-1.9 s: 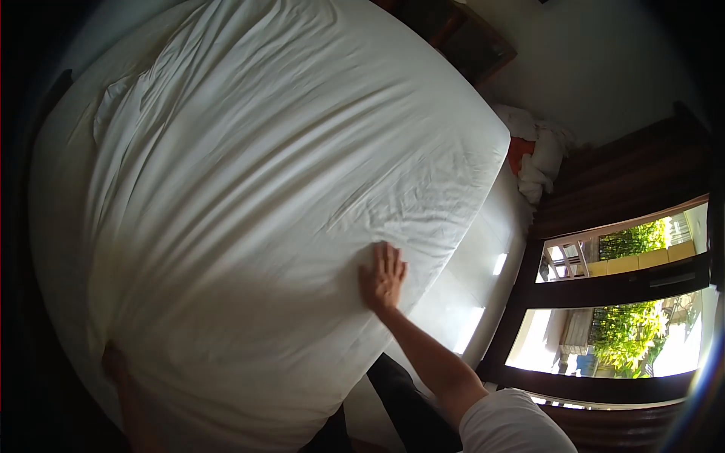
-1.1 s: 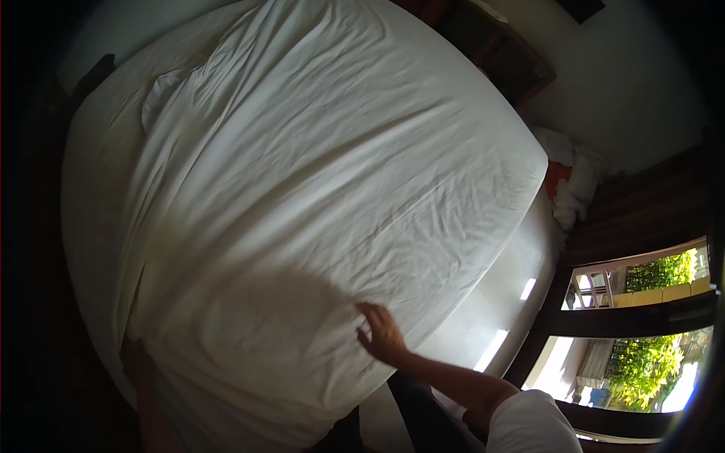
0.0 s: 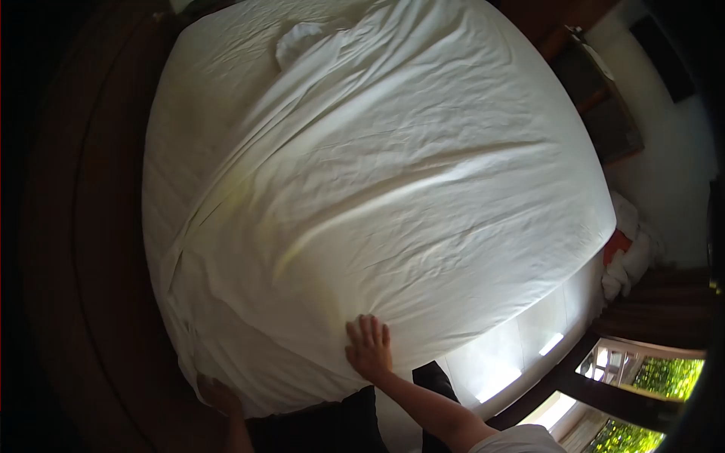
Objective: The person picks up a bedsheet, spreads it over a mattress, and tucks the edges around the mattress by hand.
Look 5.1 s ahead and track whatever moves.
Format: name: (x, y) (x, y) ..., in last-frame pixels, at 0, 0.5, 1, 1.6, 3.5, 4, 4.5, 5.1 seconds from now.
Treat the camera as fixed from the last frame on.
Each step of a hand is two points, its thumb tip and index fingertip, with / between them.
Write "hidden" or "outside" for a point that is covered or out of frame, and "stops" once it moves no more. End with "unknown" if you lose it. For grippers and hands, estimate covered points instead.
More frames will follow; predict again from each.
white fitted bedsheet: (379, 187) (341, 212) (422, 192) (472, 56) stops
left hand: (213, 381)/(199, 375) (186, 385)/(185, 386) (252, 411)/(239, 401) (502, 384)/(498, 379) unknown
right hand: (350, 347)/(353, 324) (353, 315)/(357, 294) (365, 416)/(358, 403) (556, 397)/(552, 389) unknown

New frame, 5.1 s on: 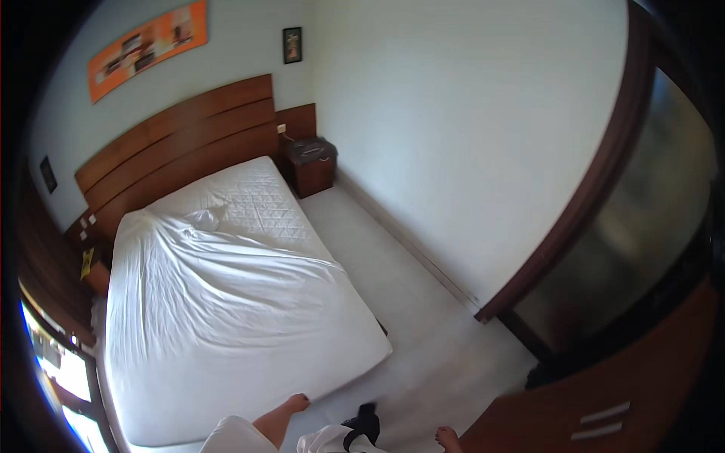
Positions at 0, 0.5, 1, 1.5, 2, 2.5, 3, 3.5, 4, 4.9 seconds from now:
white fitted bedsheet: (215, 317) (215, 317) (215, 317) (215, 317) (215, 317) (215, 317) (215, 317) (208, 247) (210, 241) (214, 199)

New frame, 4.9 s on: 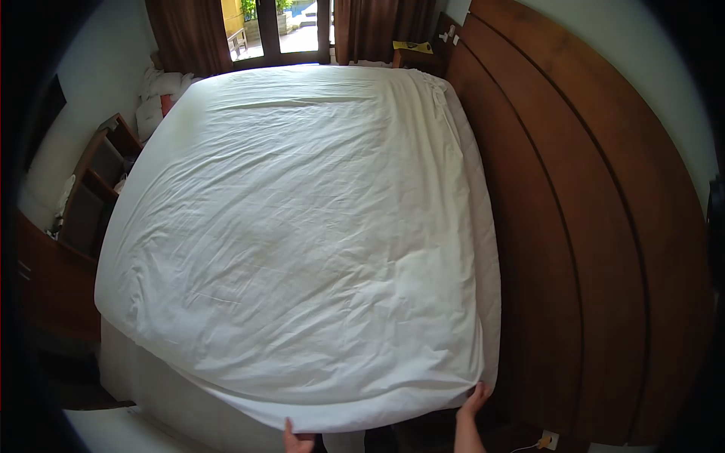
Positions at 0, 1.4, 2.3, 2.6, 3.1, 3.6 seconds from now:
white fitted bedsheet: (306, 221) (311, 228) (316, 233) (316, 233) (333, 236) (347, 236)
left hand: (288, 418)/(299, 413) (323, 423)/(338, 417) (333, 412)/(339, 406) (331, 406)/(338, 401) (344, 407)/(350, 403) (347, 411)/(351, 407)
right hand: (474, 389)/(473, 385) (507, 357)/(497, 353) (505, 357)/(498, 354) (508, 355)/(503, 351) (485, 356)/(488, 353) (477, 360)/(484, 355)

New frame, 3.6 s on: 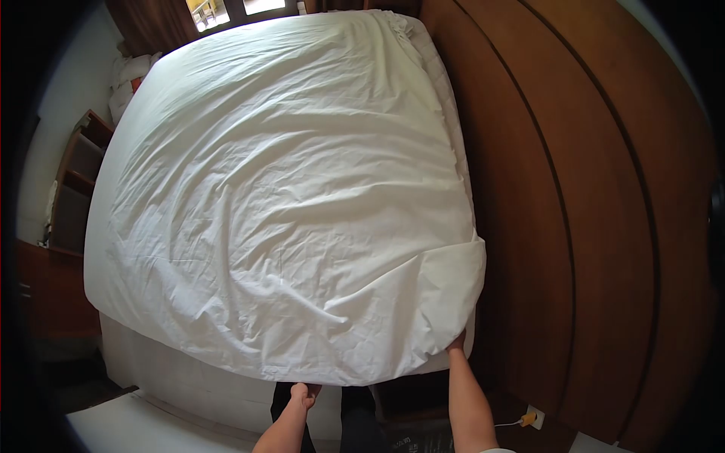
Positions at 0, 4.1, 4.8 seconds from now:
white fitted bedsheet: (289, 181) (278, 161) (278, 161)
left hand: (304, 373)/(309, 370) (56, 283)/(58, 285) (57, 273)/(60, 273)
right hand: (445, 319)/(455, 313) (74, 289)/(77, 290) (67, 318)/(70, 320)

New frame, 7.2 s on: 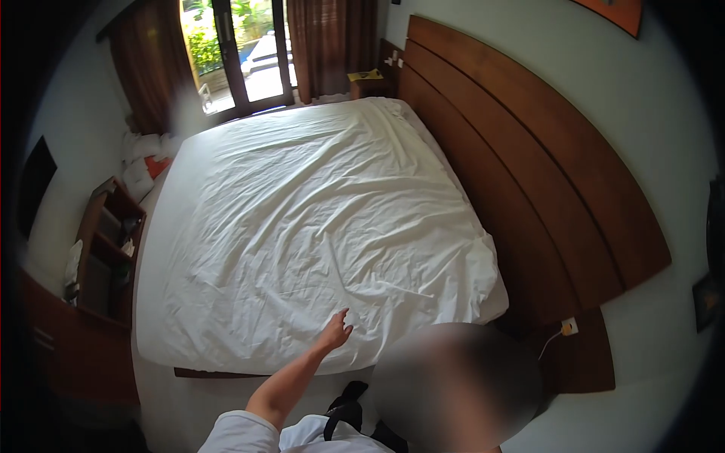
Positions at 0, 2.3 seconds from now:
left hand: (352, 327)/(347, 310) (379, 333)/(379, 329)
right hand: (432, 336)/(431, 333) (513, 356)/(524, 355)

